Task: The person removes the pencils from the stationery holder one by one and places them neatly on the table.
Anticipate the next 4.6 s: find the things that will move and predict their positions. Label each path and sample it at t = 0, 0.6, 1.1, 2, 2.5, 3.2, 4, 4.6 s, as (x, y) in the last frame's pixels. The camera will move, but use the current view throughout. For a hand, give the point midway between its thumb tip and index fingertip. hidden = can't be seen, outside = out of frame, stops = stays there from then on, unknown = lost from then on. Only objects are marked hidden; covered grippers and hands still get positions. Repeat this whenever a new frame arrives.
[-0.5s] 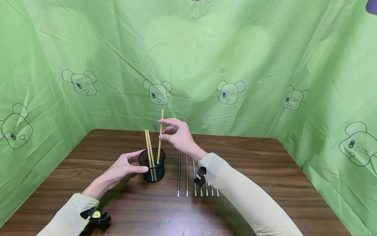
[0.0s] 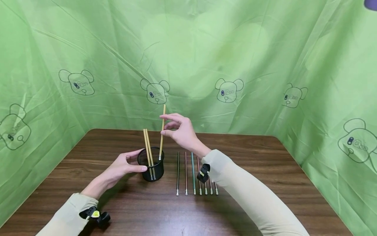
yellow pencil: (162, 132) (171, 138) (183, 146) (207, 157) (217, 165) (221, 173) stops
right hand: (158, 124) (168, 130) (180, 138) (204, 148) (215, 155) (217, 163) (216, 164) (216, 167)

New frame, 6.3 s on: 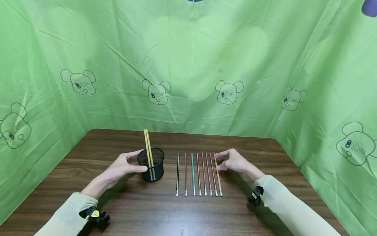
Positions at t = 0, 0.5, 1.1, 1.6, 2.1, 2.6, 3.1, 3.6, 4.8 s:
yellow pencil: (150, 153) (150, 153) (150, 153) (150, 153) (150, 153) (150, 153) (150, 153) (151, 153) (155, 145)
right hand: (215, 163) (209, 159) (189, 154) (170, 147) (154, 146) (150, 147) (146, 148) (144, 150) (150, 138)

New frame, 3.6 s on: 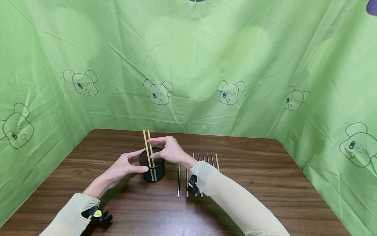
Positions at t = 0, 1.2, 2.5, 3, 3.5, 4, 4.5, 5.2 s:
yellow pencil: (152, 153) (156, 145) (171, 136) (190, 144) (207, 153) (218, 164) (225, 170) (226, 174)
right hand: (146, 150) (152, 139) (169, 128) (188, 136) (205, 145) (217, 155) (223, 162) (223, 167)

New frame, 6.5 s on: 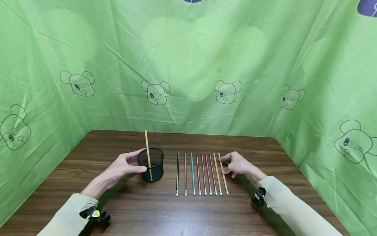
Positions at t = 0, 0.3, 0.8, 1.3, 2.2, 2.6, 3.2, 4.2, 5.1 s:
yellow pencil: (223, 174) (223, 174) (222, 174) (220, 162) stops
yellow pencil: (148, 154) (148, 154) (148, 154) (148, 154) (148, 154) (148, 154) (148, 154) (148, 155) (153, 146)
right hand: (220, 167) (220, 168) (220, 168) (218, 164) (181, 155) (161, 150) (147, 149) (143, 154) (148, 142)

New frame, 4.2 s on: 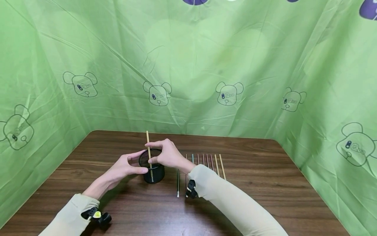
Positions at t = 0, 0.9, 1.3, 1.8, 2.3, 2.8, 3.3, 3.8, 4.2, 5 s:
yellow pencil: (150, 155) (154, 146) (157, 143) (160, 136) (168, 130) (179, 137) (190, 147) (205, 153) (219, 158) (233, 169)
right hand: (144, 154) (149, 143) (152, 140) (155, 131) (163, 126) (175, 132) (187, 142) (203, 148) (217, 153) (230, 163)

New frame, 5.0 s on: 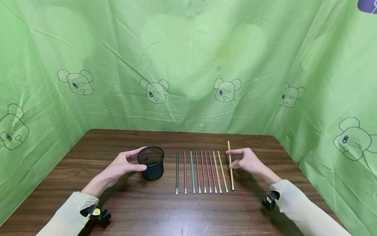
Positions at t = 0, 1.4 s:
right hand: (228, 160) (224, 167)

